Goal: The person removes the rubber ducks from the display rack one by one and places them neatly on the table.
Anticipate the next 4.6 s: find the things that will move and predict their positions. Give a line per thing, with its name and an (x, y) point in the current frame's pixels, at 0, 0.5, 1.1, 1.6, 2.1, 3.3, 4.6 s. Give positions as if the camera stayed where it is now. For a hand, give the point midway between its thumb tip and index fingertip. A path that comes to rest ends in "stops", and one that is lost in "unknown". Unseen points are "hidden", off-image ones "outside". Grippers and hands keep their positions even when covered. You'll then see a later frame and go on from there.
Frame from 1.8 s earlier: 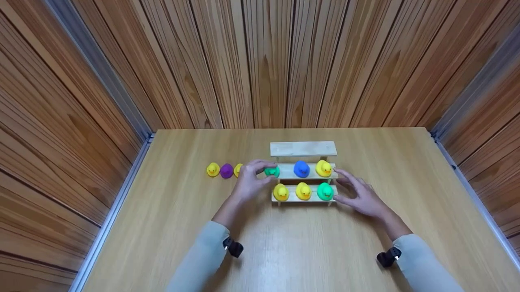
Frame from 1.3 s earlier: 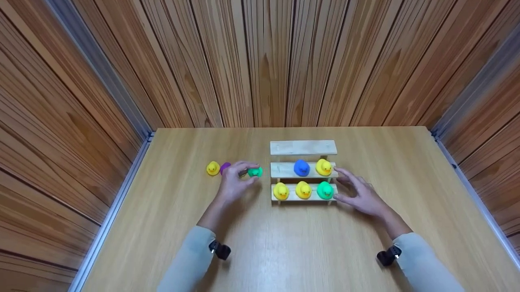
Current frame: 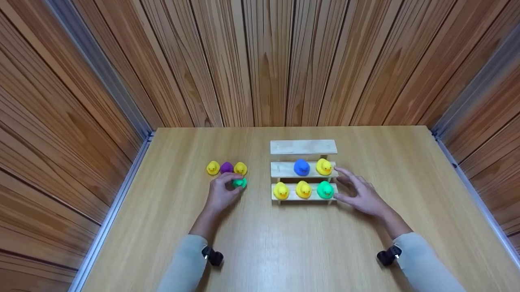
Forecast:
left hand: (247, 183) (247, 185) (248, 184) (252, 178) (265, 176) (304, 166) (312, 166)

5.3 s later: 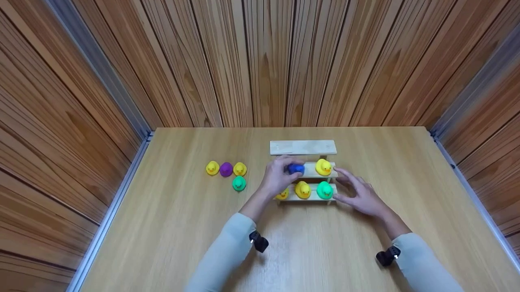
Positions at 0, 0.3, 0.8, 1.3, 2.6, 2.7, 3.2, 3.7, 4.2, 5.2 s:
blue rubber duck: (297, 169) (289, 168) (270, 170) (253, 170) (224, 183) stops
left hand: (307, 168) (299, 168) (279, 169) (262, 170) (233, 183) (232, 184) (232, 185) (232, 185) (234, 180) (272, 173)

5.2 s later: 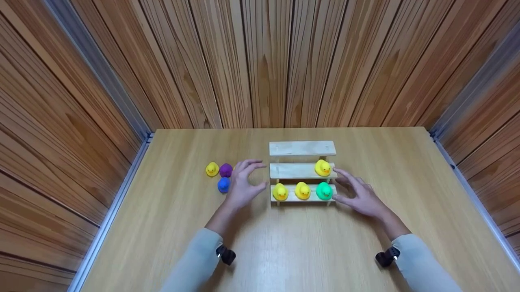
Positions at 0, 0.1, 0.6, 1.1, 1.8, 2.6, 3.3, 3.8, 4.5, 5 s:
yellow rubber duck: (323, 168) (323, 168) (323, 168) (323, 168) (323, 168) (323, 169) (323, 169) (319, 169) (302, 169) (292, 167)
left hand: (271, 174) (276, 173) (302, 170) (318, 167) (333, 167) (331, 169) (331, 168) (327, 168) (310, 169) (300, 168)

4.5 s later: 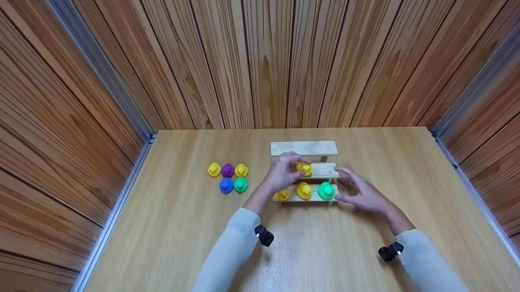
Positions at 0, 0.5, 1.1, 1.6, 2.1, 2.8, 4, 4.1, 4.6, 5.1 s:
yellow rubber duck: (304, 169) (293, 167) (275, 166) (257, 169) (233, 171) (213, 179) (212, 183) stops
left hand: (312, 169) (301, 168) (285, 168) (265, 170) (241, 173) (220, 179) (217, 185) (217, 185) (220, 183) (231, 180)

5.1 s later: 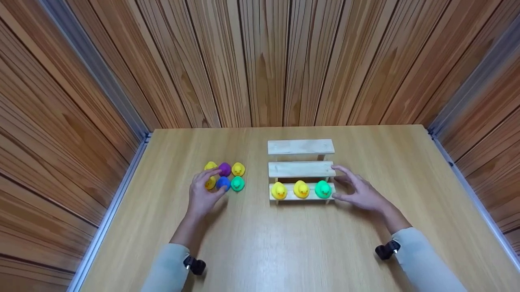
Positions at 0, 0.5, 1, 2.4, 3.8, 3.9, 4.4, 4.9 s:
yellow rubber duck: (279, 191) (279, 191) (279, 191) (278, 192) (253, 192) (249, 193) (238, 198) (236, 201)
left hand: (227, 179) (248, 182) (272, 183) (288, 191) (260, 193) (257, 194) (246, 198) (244, 202)

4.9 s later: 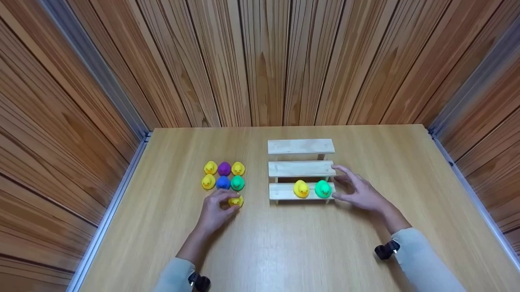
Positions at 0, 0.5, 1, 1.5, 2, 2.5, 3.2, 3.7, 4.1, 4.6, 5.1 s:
yellow rubber duck: (301, 189) (301, 189) (301, 189) (301, 189) (301, 189) (301, 189) (301, 189) (301, 190) (301, 188) (296, 190) (279, 187)
left hand: (244, 202) (244, 202) (244, 196) (258, 190) (282, 187) (302, 186) (311, 190) (311, 190) (310, 188) (305, 190) (288, 188)

